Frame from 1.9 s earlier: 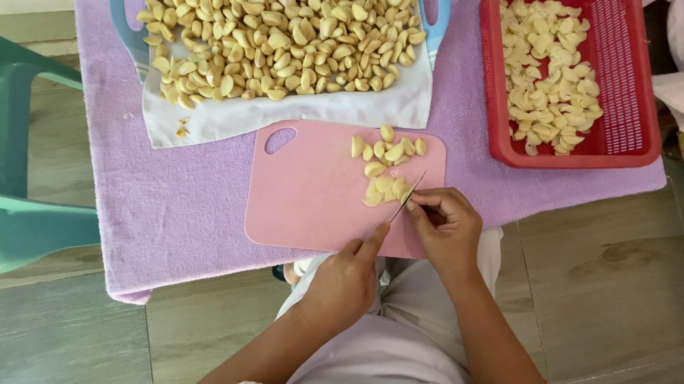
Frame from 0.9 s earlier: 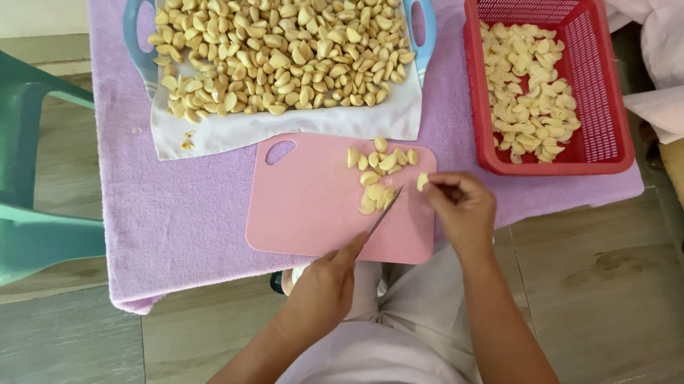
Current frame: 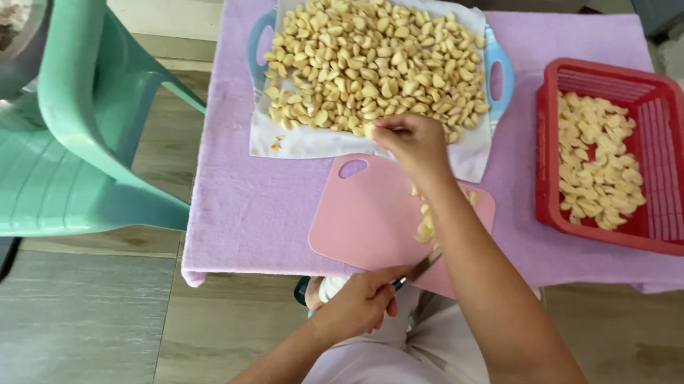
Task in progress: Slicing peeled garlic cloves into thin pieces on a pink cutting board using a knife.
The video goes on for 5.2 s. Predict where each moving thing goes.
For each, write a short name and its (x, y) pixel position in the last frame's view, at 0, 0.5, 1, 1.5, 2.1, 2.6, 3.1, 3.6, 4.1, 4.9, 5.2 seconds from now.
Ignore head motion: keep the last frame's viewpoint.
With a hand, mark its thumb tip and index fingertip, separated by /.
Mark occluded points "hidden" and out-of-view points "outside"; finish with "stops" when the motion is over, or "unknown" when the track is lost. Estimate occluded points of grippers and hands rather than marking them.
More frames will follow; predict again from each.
small kitchen knife: (417, 270) (424, 265) (428, 269) (441, 255) (424, 246) (438, 249) (440, 254) (443, 251) (440, 253) (440, 254) (433, 248)
peeled garlic clove: (415, 190) (415, 190) (437, 197) (456, 244) stops
left hand: (385, 289)/(414, 271) (387, 288)/(416, 268) (395, 293)/(418, 274) (406, 295)/(424, 262) (385, 287)/(406, 257) (400, 298)/(417, 262) (399, 305)/(418, 268) (404, 299)/(422, 263) (398, 303)/(419, 266) (400, 300)/(421, 265) (391, 295)/(415, 258)
right hand: (372, 132)/(372, 125) (428, 178)/(419, 165) (437, 210)/(437, 187) (458, 252)/(462, 236) (460, 254)/(464, 239) (453, 249)/(460, 238) stops

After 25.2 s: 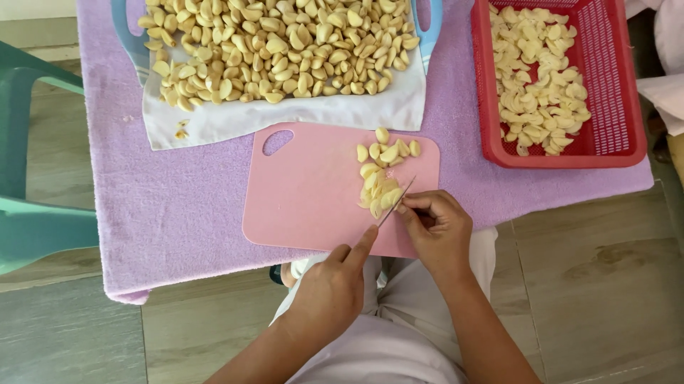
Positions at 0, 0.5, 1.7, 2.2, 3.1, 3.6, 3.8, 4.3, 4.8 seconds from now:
small kitchen knife: (389, 212) (389, 214) (388, 217) (388, 214) (362, 237) (367, 234) (378, 234) (384, 237) (381, 230)
peeled garlic clove: (400, 202) (401, 202) (400, 202) (396, 207) (243, 88) hidden hidden hidden hidden
peeled garlic clove: (369, 170) (369, 170) (369, 170) (369, 170) (369, 170) (369, 170) (369, 170) (372, 168) (393, 172)
left hand: (351, 271)/(370, 230) (354, 273)/(371, 231) (353, 275)/(372, 234) (357, 264)/(374, 224) (338, 263)/(365, 234) (335, 265)/(372, 229) (345, 264)/(375, 234) (353, 269)/(375, 243) (354, 264)/(372, 234)
right hand: (401, 207)/(403, 204) (401, 206)/(403, 203) (402, 205)/(404, 203) (402, 209)/(399, 207) (246, 95)/(241, 85) (354, 126)/(349, 125) (388, 161)/(365, 155) (386, 170)/(366, 166) (393, 179)/(387, 167)

